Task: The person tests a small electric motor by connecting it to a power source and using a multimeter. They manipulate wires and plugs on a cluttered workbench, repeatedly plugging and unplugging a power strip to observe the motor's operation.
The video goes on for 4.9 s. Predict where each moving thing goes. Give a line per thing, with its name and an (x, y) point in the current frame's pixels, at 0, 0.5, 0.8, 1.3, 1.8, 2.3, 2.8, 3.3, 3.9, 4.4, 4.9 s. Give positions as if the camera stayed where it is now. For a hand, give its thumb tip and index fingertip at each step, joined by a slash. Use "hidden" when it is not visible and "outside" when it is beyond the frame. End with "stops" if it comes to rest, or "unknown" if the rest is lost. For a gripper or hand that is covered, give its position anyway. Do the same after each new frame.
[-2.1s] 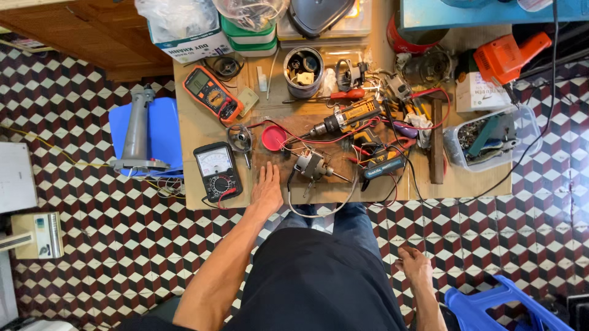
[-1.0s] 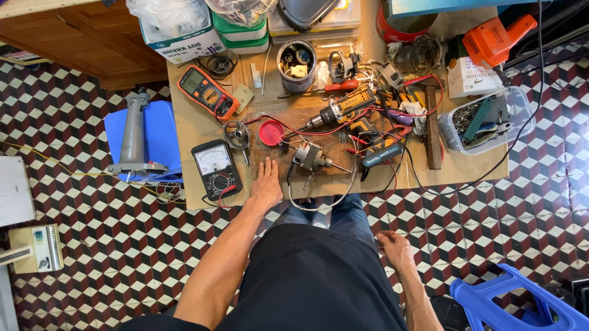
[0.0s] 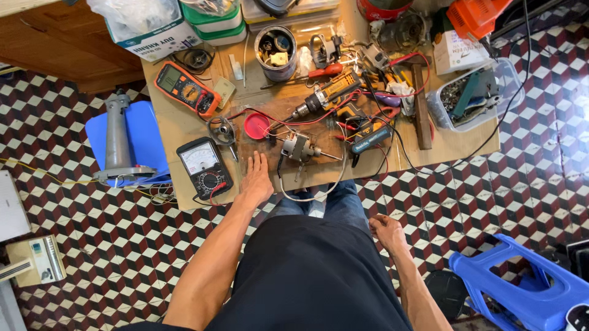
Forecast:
right hand: (372, 219)/(372, 218) (372, 216)/(371, 217) (372, 216)/(371, 216) (370, 213)/(373, 209) (332, 165)/(335, 150) (329, 161)/(334, 158) (332, 158)/(336, 161) (334, 159)/(336, 163) (331, 158)/(334, 163) (329, 158)/(333, 161) (331, 159)/(337, 158)

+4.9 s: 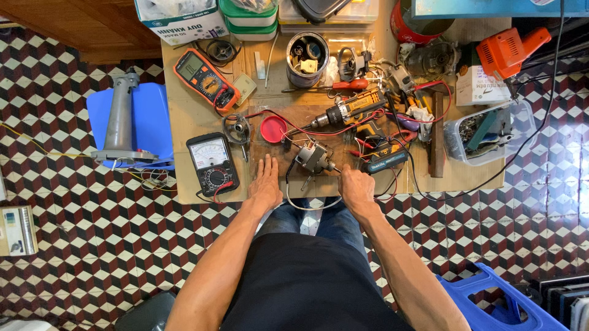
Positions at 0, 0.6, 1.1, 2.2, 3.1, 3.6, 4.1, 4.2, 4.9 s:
small metal electric motor: (313, 157) (311, 139) stops
long black power cord with plug: (544, 125) (544, 125) (544, 125) (544, 125) (544, 125) outside outside stops
left hand: (277, 192)/(272, 158) (281, 192)/(275, 154) (279, 187)/(271, 160) (542, 140)/(529, 139) (519, 95)/(505, 92) (541, 101)/(525, 99) (562, 78)/(545, 83) (559, 79)/(542, 84) (556, 83)/(535, 87)
right hand: (341, 176)/(347, 176) (356, 205)/(362, 195) (402, 227)/(406, 213) outside outside outside outside outside outside

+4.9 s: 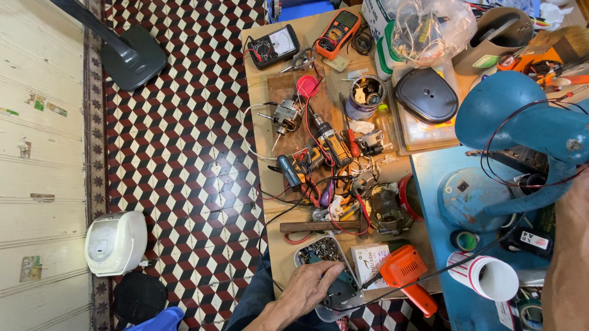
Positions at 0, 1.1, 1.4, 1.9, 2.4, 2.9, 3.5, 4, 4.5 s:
long black power cord with plug: (495, 244) outside outside outside outside outside outside outside outside
left hand: (339, 270)/(340, 266) (353, 306)/(355, 294) outside/(383, 322) outside outside outside outside outside outside
right hand: (546, 158)/(554, 161) outside outside outside outside outside outside outside outside

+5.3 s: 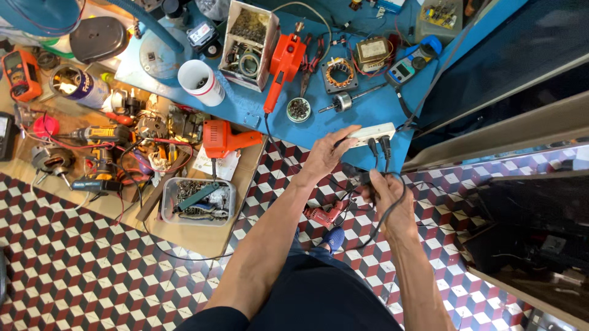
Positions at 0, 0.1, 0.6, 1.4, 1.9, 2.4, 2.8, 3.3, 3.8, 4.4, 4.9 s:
long black power cord with plug: (392, 207) (388, 217) (347, 231) (367, 176) (369, 168) (367, 162) (356, 150) (192, 261) stops
white power strip: (371, 135) (372, 136) (371, 137) (366, 134) (367, 134) (368, 133) (365, 122) (365, 123) (343, 122) (343, 122) hidden
black drill plug with cord: (350, 172) (347, 176) (316, 201) hidden hidden hidden hidden hidden hidden hidden hidden
left hand: (352, 142)/(356, 128) (355, 143)/(359, 128) (354, 145)/(357, 134) (346, 133)/(350, 127) (344, 132)/(349, 127) (345, 134)/(348, 128) (348, 125)/(349, 113) (347, 125)/(352, 113) (305, 156)/(304, 143) (170, 294)/(188, 285) outside
right hand: (373, 173)/(367, 181) (369, 186)/(362, 191) (330, 210)/(327, 206) (360, 146)/(361, 143) (356, 143)/(357, 139) (352, 144)/(357, 139) (348, 169)/(360, 148) (399, 211)/(412, 194) (359, 209)/(363, 189) (247, 269)/(248, 252) outside/(131, 314)

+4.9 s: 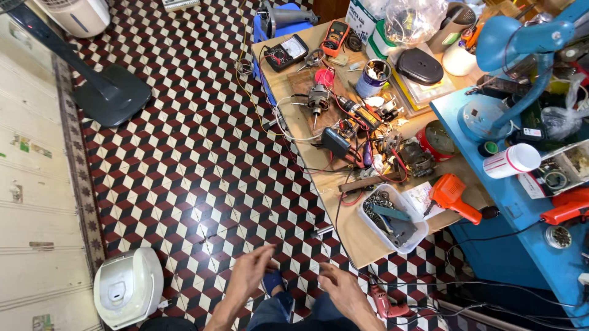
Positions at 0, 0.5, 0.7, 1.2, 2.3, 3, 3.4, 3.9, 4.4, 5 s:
small metal electric motor: (318, 98) (318, 98) (318, 98) (318, 98) (318, 98) (309, 103) (308, 107) (308, 109) stops
left hand: (272, 250)/(275, 246) (251, 187)/(257, 194) (265, 166)/(269, 169) (283, 126)/(283, 130) (290, 104)/(291, 106) stops
right hand: (322, 278)/(323, 265) (293, 217)/(296, 210) (308, 189)/(312, 186) (328, 163)/(331, 165) (305, 109)/(315, 116) (305, 115)/(315, 120) (305, 116)/(306, 124) stops

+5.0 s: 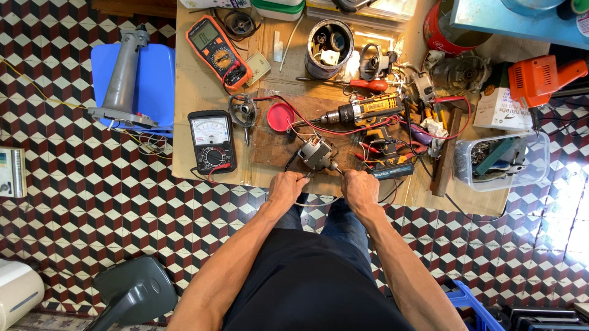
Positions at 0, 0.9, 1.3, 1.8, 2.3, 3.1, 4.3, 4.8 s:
left hand: (307, 179)/(304, 181) (308, 179)/(304, 182) (308, 179)/(304, 178) (308, 181)/(305, 177) (310, 184)/(307, 179) (326, 201)/(327, 168) (325, 198)/(327, 160) (324, 196)/(326, 160)
right hand: (341, 176)/(346, 182) (343, 175)/(345, 179) (343, 179)/(356, 163) (368, 205)/(383, 188) (372, 220)/(387, 205) (364, 221)/(377, 205) stops

